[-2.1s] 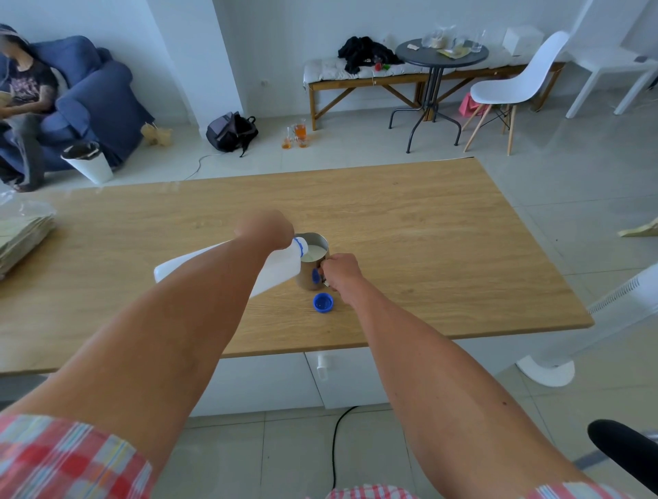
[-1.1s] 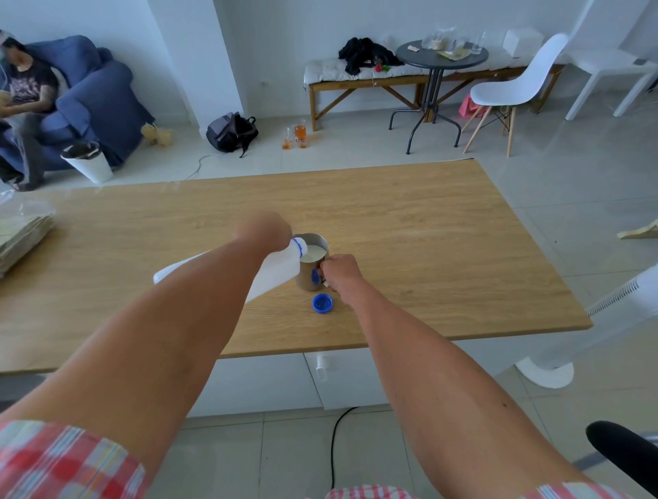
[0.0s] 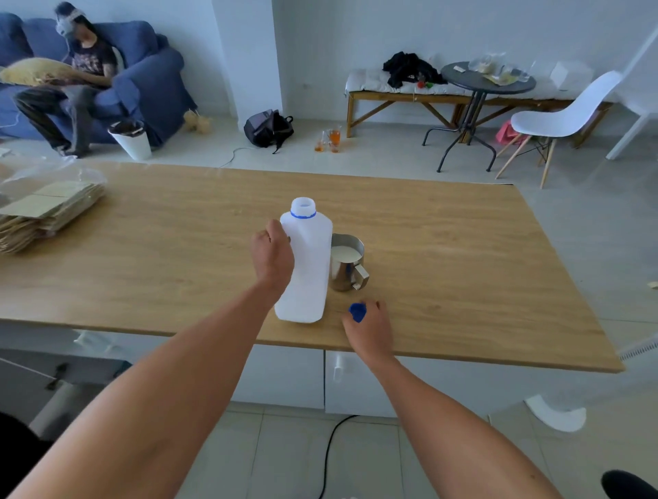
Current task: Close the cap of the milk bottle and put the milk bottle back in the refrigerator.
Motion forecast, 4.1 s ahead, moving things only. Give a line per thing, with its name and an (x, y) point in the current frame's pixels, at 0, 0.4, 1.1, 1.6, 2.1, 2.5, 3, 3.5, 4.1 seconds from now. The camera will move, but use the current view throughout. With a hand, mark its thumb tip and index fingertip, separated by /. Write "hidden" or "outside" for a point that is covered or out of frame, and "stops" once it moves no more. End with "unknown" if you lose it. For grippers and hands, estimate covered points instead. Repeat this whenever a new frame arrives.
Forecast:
white plastic milk bottle: (305, 265) (305, 274) (303, 282) (302, 279) (302, 279) (304, 279) (303, 279) (300, 279) (281, 282)
blue bottle cap: (358, 311) (353, 239) (296, 222) (295, 223) (295, 225) (294, 224) (289, 220) (295, 224) (270, 216)
left hand: (275, 231)/(282, 249) (271, 249)/(276, 266) (271, 251)/(277, 270) (269, 252)/(276, 269) (269, 252)/(274, 269) (270, 253)/(276, 270) (268, 252)/(275, 270) (271, 250)/(273, 269) (240, 252)/(235, 279)
right hand: (349, 315)/(356, 309) (343, 242)/(358, 238) (295, 231)/(301, 229) (302, 231)/(303, 230) (302, 235)/(305, 229) (290, 228)/(296, 213) (281, 218)/(299, 217) (326, 229)/(328, 222) (307, 291)/(293, 302)

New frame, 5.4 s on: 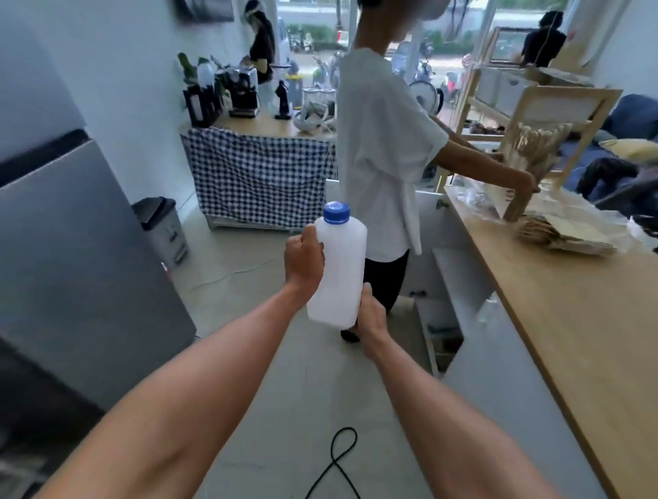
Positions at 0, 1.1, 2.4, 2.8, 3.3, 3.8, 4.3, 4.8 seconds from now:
white plastic milk bottle: (337, 270) (14, 267) outside outside (6, 296) (110, 264) (153, 262) (181, 255)
blue bottle cap: (336, 212) outside outside outside outside (61, 247) (117, 252) (168, 228)
gray lower refrigerator door: (93, 283) (93, 283) (91, 279) (100, 278) (137, 271) (175, 241) (177, 234) (179, 230)
left hand: (314, 230)/(323, 254) outside outside outside outside (61, 271)/(85, 262) (127, 272)/(136, 265) (169, 257)/(175, 253)
right hand: (362, 284)/(345, 300) (69, 272)/(60, 295) outside outside (49, 207)/(83, 207) (158, 176)/(170, 174) (181, 172)/(192, 170) (187, 170)/(199, 168)

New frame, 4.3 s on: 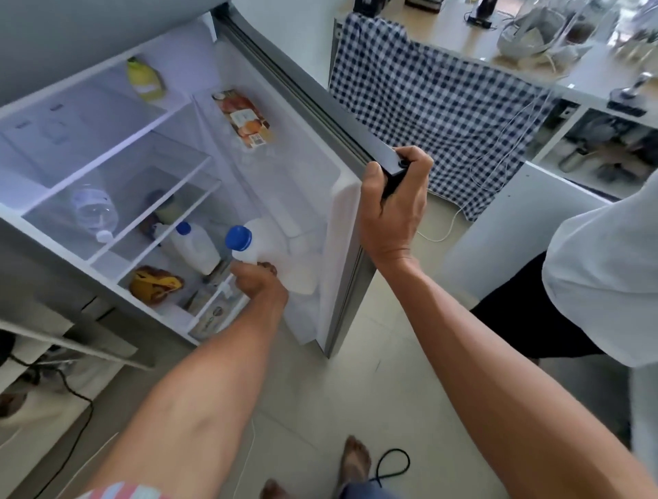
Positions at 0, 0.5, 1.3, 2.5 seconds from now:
white plastic milk bottle: (278, 257) (313, 255) (256, 284) hidden
blue bottle cap: (239, 238) (309, 215) (257, 236) hidden
gray lower refrigerator door: (308, 201) (322, 192) (275, 239) (208, 220)
left hand: (243, 261)/(256, 260) (298, 252)/(307, 253) (203, 233)/(220, 246) (16, 205)/outside
right hand: (379, 165)/(395, 159) (390, 161)/(406, 156) (297, 196)/(329, 182) (149, 181)/(109, 131)

